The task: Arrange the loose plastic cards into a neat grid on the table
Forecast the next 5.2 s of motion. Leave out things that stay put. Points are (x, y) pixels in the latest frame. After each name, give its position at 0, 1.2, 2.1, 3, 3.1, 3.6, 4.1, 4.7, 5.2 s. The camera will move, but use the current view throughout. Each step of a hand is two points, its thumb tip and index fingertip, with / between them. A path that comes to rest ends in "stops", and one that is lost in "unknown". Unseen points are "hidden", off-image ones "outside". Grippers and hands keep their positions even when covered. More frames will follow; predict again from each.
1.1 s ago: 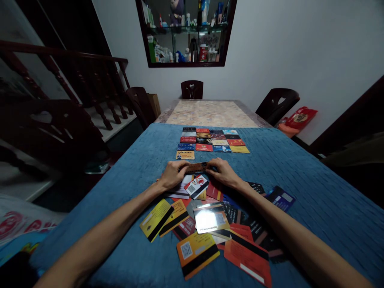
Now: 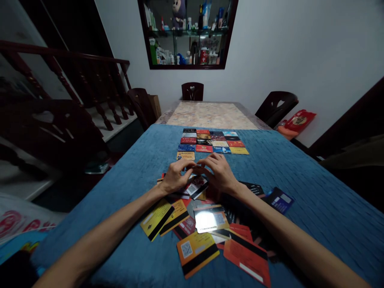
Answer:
orange VIP card with a cartoon figure: (197, 168) (193, 166) (193, 164) (187, 155) stops
left hand: (192, 169)/(196, 168) (183, 165)/(186, 164) (184, 163)/(187, 159) (179, 158)/(182, 152) (178, 158)/(182, 152) (179, 159)/(182, 157) (178, 159)/(181, 156) stops
right hand: (199, 168)/(197, 165) (202, 171)/(199, 160) (203, 167)/(197, 155) (195, 159)/(192, 148) (194, 160)/(192, 149) (192, 161)/(191, 154) stops

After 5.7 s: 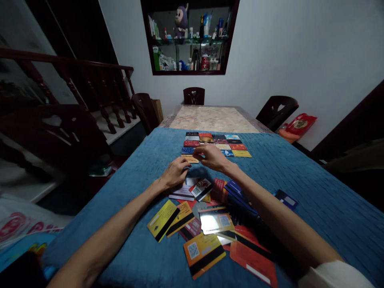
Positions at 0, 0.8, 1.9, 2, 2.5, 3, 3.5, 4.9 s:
red heart card with a white back: (201, 189) (201, 189) (200, 188) (201, 187) (202, 179) (202, 177) (203, 176) (209, 158)
left hand: (187, 169)/(192, 169) (205, 200)/(203, 189) (193, 194)/(198, 186) (195, 193)/(198, 188) (191, 183)/(201, 175) (193, 182)/(200, 174) (193, 181)/(199, 169) (202, 163)/(204, 158)
right hand: (197, 156)/(193, 158) (205, 192)/(200, 185) (210, 188)/(202, 183) (212, 185)/(205, 183) (211, 181)/(206, 174) (208, 183)/(206, 172) (211, 182)/(207, 170) (214, 163)/(214, 158)

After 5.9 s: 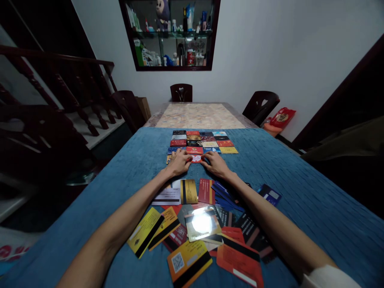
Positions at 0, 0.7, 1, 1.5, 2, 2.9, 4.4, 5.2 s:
black card with white lettering: (248, 186) (248, 186) (248, 186) (248, 186) (248, 186) (236, 191) (225, 176) (221, 167)
left hand: (191, 162)/(192, 160) (194, 163)/(197, 160) (204, 174)/(211, 169) (228, 200)/(235, 192) (232, 207)/(233, 198) (224, 198)/(220, 195) (209, 173)/(216, 174) (209, 167)/(216, 158)
right hand: (201, 162)/(200, 160) (205, 159)/(203, 155) (205, 157)/(202, 153) (221, 164)/(215, 162) (240, 183)/(233, 180) (236, 197)/(227, 185) (232, 181)/(228, 170) (231, 172)/(227, 159)

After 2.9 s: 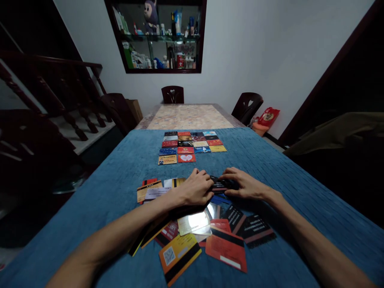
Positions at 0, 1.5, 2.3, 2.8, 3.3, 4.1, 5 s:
black card with white lettering: (221, 185) (211, 172) (205, 163) (199, 143) (185, 133) (171, 130) (170, 133)
left hand: (213, 194)/(209, 192) (199, 171)/(206, 172) (198, 165)/(204, 157) (195, 149)/(199, 139) (179, 139)/(184, 132) (166, 135)/(169, 130) (166, 136)/(169, 135)
right hand: (223, 192)/(216, 182) (220, 177)/(216, 167) (218, 169)/(213, 157) (212, 151)/(206, 138) (196, 140)/(192, 131) (179, 134)/(175, 128) (177, 135)/(173, 133)

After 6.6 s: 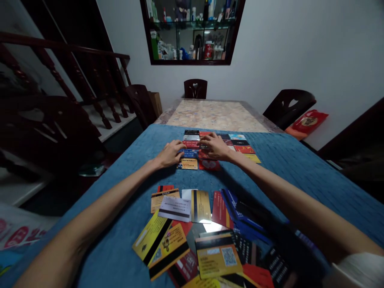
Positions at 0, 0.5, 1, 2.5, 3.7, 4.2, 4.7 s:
pale lavender card with a black stripe: (175, 209) (175, 209) (175, 209) (181, 189) (184, 186) (188, 180) (191, 173)
left hand: (183, 153)/(187, 150) (178, 180)/(184, 177) (176, 193)/(178, 197) (174, 187)/(177, 188) (173, 185)/(179, 179) (175, 187)/(182, 173) (180, 179)/(188, 163)
right hand: (202, 151)/(197, 146) (192, 190)/(186, 181) (179, 223)/(183, 204) (191, 192)/(186, 189) (194, 190)/(186, 179) (201, 186)/(192, 174) (202, 181)/(197, 165)

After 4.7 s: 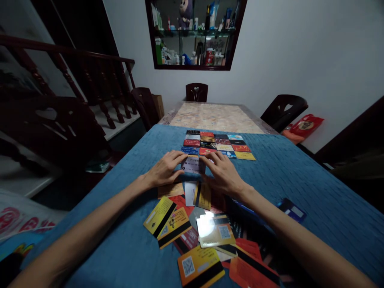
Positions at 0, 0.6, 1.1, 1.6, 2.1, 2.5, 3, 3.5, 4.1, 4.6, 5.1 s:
pale lavender card with a black stripe: (193, 165) (192, 154) (192, 146) (192, 136) stops
left hand: (183, 171)/(190, 157) (183, 159)/(190, 149) (184, 152)/(189, 143) (186, 140)/(189, 135) (188, 139)/(190, 136) (188, 139)/(189, 137) (188, 138)/(189, 137) (187, 138)/(189, 136) (189, 144)/(191, 145) (193, 167)/(198, 168) (197, 183)/(203, 188)
right hand: (202, 172)/(198, 159) (201, 160)/(197, 152) (200, 152)/(197, 146) (200, 140)/(198, 137) (199, 139)/(198, 138) (200, 140)/(198, 139) (199, 139)/(198, 138) (199, 138)/(198, 137) (204, 145)/(202, 144) (204, 171)/(201, 169) (198, 211)/(202, 195)

